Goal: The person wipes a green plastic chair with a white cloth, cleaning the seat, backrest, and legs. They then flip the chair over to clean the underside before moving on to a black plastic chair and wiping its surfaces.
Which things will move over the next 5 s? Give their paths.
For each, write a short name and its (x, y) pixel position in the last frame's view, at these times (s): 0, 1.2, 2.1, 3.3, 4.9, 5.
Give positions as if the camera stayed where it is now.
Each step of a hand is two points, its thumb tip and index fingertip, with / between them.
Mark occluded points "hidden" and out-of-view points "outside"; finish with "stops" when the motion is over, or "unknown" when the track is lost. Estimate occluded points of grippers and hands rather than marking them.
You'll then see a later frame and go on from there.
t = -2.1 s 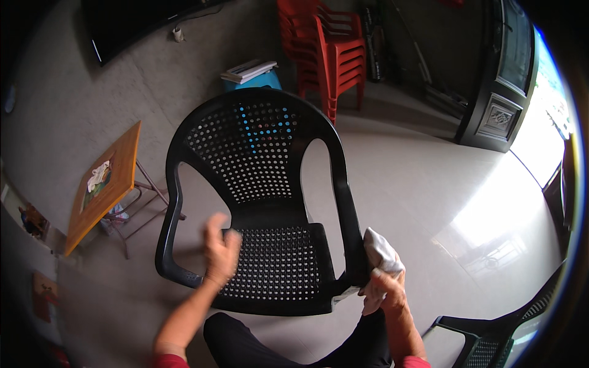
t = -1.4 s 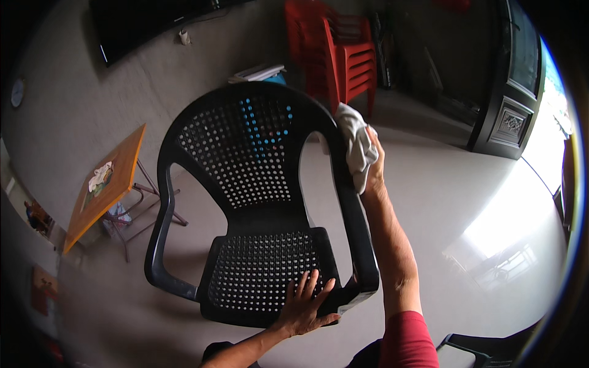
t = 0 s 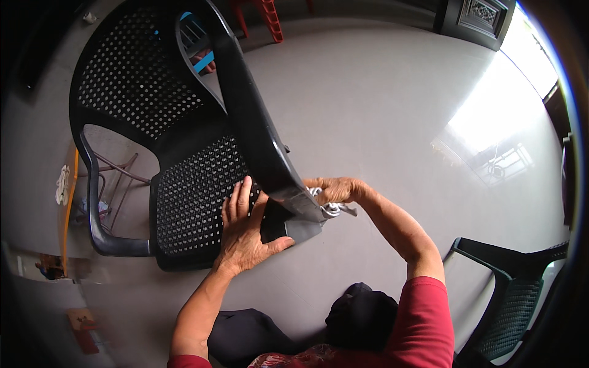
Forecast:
white cloth: (329, 205) (321, 236) (259, 147) (156, 188) (211, 232) (206, 181)
left hand: (294, 244)/(265, 193) (298, 238)/(270, 183) (205, 241)/(187, 224) (206, 253)/(174, 239) (187, 251)/(170, 235) (154, 264)/(131, 260)
right hand: (311, 207)/(290, 198) (320, 234)/(317, 222) (241, 169)/(234, 155) (169, 198)/(157, 194) (228, 239)/(209, 226) (220, 192)/(206, 180)

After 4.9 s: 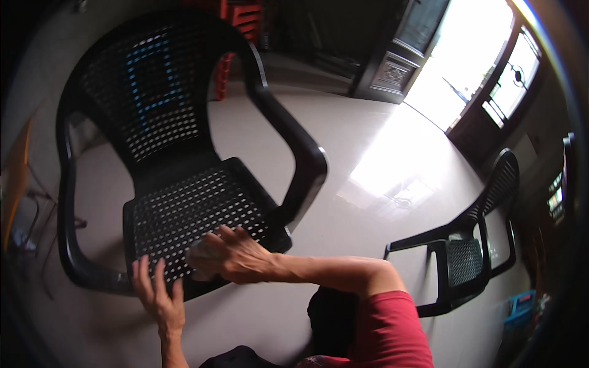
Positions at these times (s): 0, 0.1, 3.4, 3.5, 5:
white cloth: (202, 258) (188, 210) (218, 112) (258, 99) (102, 84)
black plastic armchair: (175, 170) (180, 164) (155, 190) (180, 185) (180, 175)
left hand: (175, 283)/(156, 264) (143, 298)/(116, 293) (91, 265)/(76, 261) (93, 266)/(78, 261) (98, 253)/(87, 251)
right hand: (220, 263)/(200, 252) (203, 221)/(188, 209) (241, 121)/(242, 96) (242, 116)/(248, 93) (105, 106)/(97, 69)

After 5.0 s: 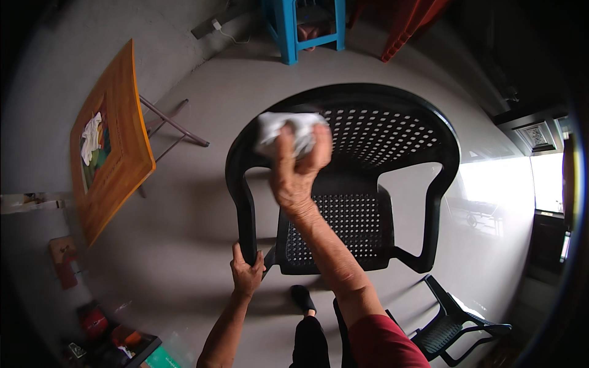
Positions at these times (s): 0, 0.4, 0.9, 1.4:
white cloth: (288, 132) (326, 153) (328, 142) (380, 155)
right hand: (288, 149)/(284, 129) (321, 155)/(341, 138) (320, 144)/(355, 133) (372, 159)/(396, 147)

